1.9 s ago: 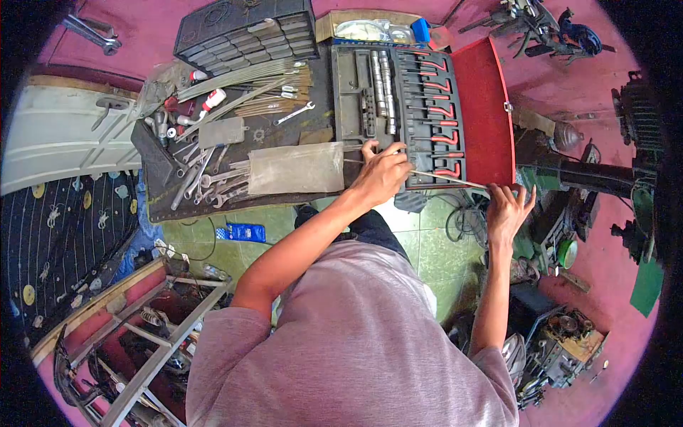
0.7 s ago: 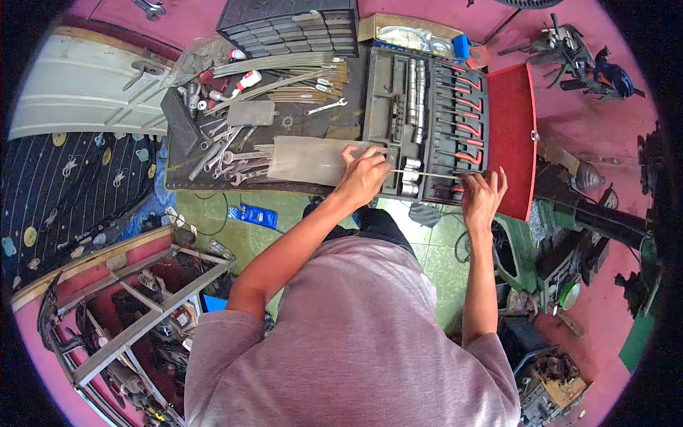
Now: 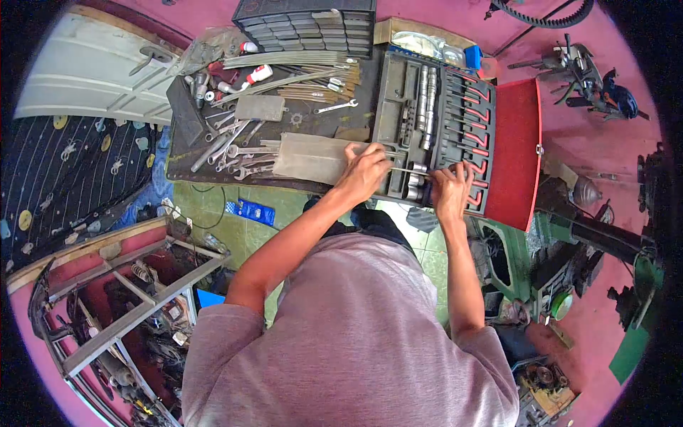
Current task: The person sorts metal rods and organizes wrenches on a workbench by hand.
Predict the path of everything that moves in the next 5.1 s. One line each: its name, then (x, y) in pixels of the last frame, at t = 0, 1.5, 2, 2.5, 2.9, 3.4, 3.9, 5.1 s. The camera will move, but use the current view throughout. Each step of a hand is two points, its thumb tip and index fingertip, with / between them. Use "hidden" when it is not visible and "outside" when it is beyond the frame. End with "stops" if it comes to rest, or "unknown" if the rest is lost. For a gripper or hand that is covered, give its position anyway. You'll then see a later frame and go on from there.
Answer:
thin metal rod: (391, 168) (381, 153) hidden hidden hidden hidden hidden hidden
left hand: (385, 172)/(390, 167) (372, 156)/(375, 150) (263, 138)/(261, 133) (258, 146)/(256, 139) (266, 148)/(263, 138) (264, 151)/(261, 142) (261, 147)/(258, 139) (266, 89)/(268, 87)
right hand: (437, 182)/(433, 174) (403, 159)/(408, 149) (399, 161)/(405, 150) (397, 162)/(407, 150) (393, 162)/(403, 152) (392, 160)/(402, 151) (395, 158)/(401, 151) (295, 85)/(291, 80)

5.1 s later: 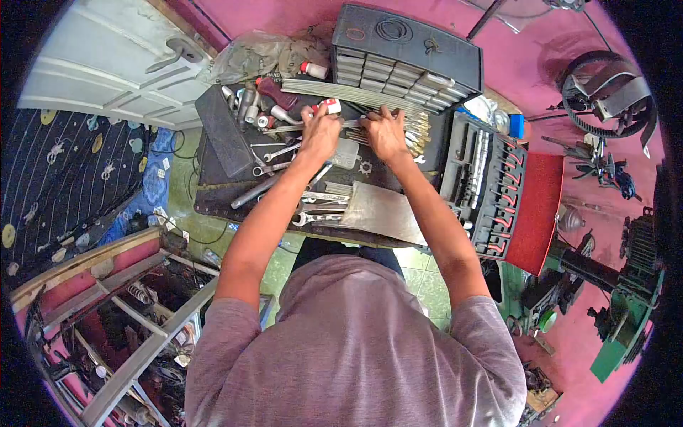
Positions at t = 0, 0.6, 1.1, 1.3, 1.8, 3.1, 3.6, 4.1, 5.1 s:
thin metal rod: (344, 124) (344, 124) (345, 120) (346, 120) (354, 120) (425, 157) (448, 178) (499, 238) (484, 237)
left hand: (335, 128)/(337, 125) (334, 125)/(336, 125) (333, 123)/(336, 122) (333, 123)/(337, 121) (337, 125)/(345, 121) (413, 163)/(419, 160) (435, 178)/(440, 175) (483, 234)/(484, 232) (469, 233)/(469, 232)
right hand: (368, 130)/(362, 123) (372, 130)/(365, 120) (371, 124)/(367, 118) (372, 124)/(367, 115) (383, 124)/(378, 118) (473, 172)/(470, 157) (501, 200)/(496, 190) (536, 263)/(537, 254) (524, 262)/(525, 251)

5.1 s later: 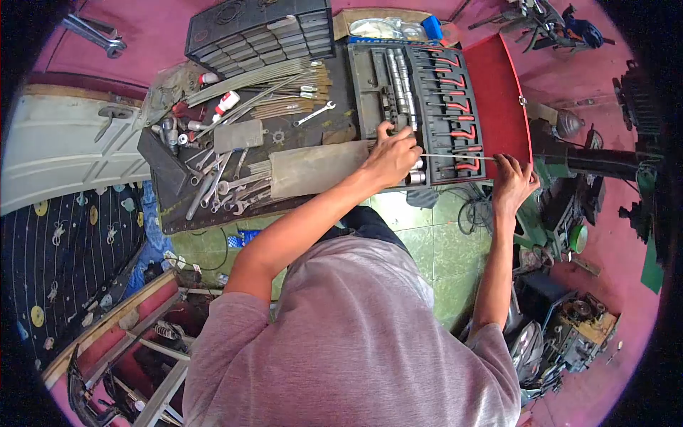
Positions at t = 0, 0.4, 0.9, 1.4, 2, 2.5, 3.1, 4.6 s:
thin metal rod: (435, 156) (410, 150) (398, 147) (391, 144) (372, 140) hidden hidden hidden
translucent plastic sleeve of rods: (318, 169) (318, 169) (314, 170) (313, 168) (311, 164) (312, 164) (322, 170) (314, 136)
left hand: (411, 157)/(412, 156) (397, 157)/(395, 154) (389, 153)/(390, 150) (383, 150)/(383, 147) (364, 147)/(366, 139) (359, 150)/(362, 140) (330, 145)/(328, 138) (256, 143)/(259, 139)
right hand: (504, 169)/(500, 156) (478, 149)/(473, 139) (443, 147)/(436, 138) (425, 147)/(418, 135) (403, 143)/(395, 133) (388, 145)/(377, 134) (380, 146)/(384, 135) (373, 121)/(361, 115)

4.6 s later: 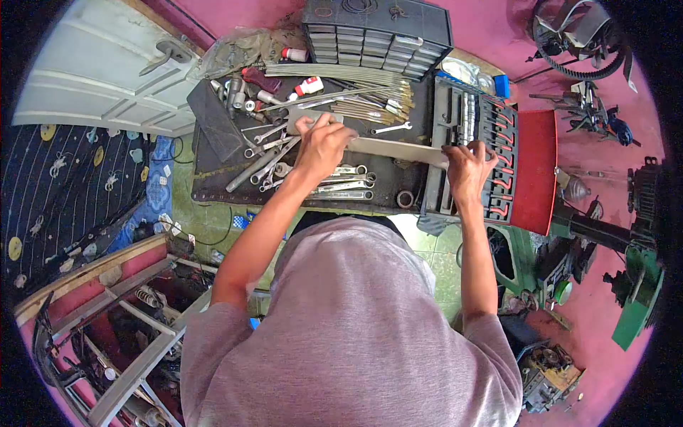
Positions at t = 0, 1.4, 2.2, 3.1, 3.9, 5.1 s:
small brown rag: (404, 163) (369, 185) (353, 196) (370, 175) (341, 176) (333, 174)
large silver combination wrench: (341, 170) (341, 170) (341, 170) (339, 151) (319, 152) (300, 157)
silver combination wrench: (339, 186) (337, 184) (339, 181) (348, 170) (330, 175) hidden
left hand: (348, 139)/(353, 136) (322, 201)/(329, 196) (322, 202)/(325, 198) (336, 183)/(337, 176) (322, 183)/(323, 181) (322, 184)/(321, 181)
right hand: (454, 156)/(446, 148) (381, 202)/(376, 192) (364, 202)/(359, 195) (374, 185)/(374, 167) (348, 181)/(340, 171) (342, 186)/(333, 182)

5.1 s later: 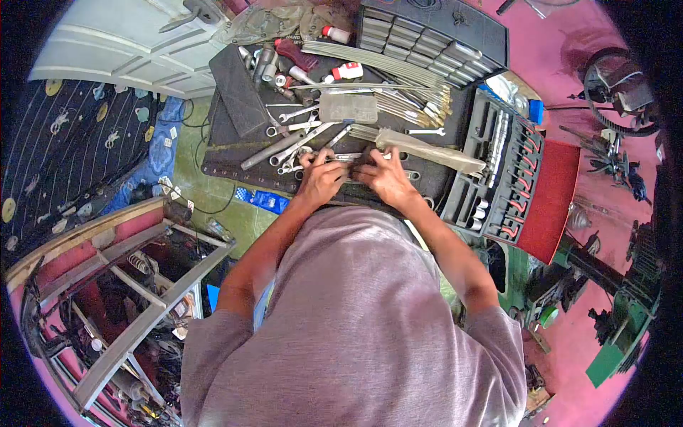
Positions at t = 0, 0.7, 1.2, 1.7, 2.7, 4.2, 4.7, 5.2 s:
small brown rag: (360, 169) (380, 167) (369, 164) (367, 165) (379, 165) (389, 169) (381, 171) (395, 169)
large silver combination wrench: (347, 157) (358, 155) (356, 154) (356, 152) (359, 154) stops
left hand: (346, 177)/(346, 174) (356, 173)/(356, 167) stops
right hand: (368, 183)/(358, 177) (389, 179)/(377, 168) (382, 176)/(374, 169) (385, 181)/(373, 172) (387, 178)/(384, 170) (390, 179)/(391, 163) (390, 181)/(382, 172) (405, 183)/(395, 171)

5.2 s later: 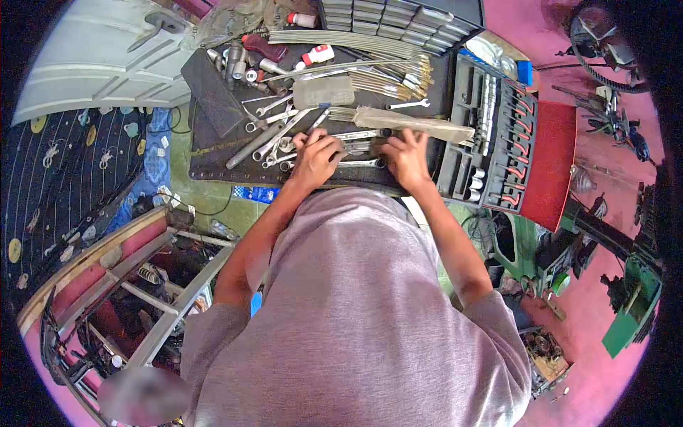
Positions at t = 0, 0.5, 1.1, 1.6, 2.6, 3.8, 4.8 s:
small brown rag: (380, 147) (361, 149) (401, 149) (375, 148) (409, 140) (406, 147) (364, 143)
silver combination wrench: (355, 147) (353, 149) (360, 147) (360, 149) (367, 147) (384, 141) (353, 135)
left hand: (341, 156)/(342, 151) (346, 156)/(348, 151) (347, 156)/(349, 153) (348, 157)/(351, 154) (351, 157)/(351, 151) (367, 148)/(370, 145) (346, 150)/(346, 144)
right hand: (393, 160)/(380, 149) (373, 160)/(361, 152) (414, 157)/(402, 145) (385, 161)/(374, 150) (417, 151)/(412, 142) (407, 155)/(406, 145) (369, 149)/(364, 143)

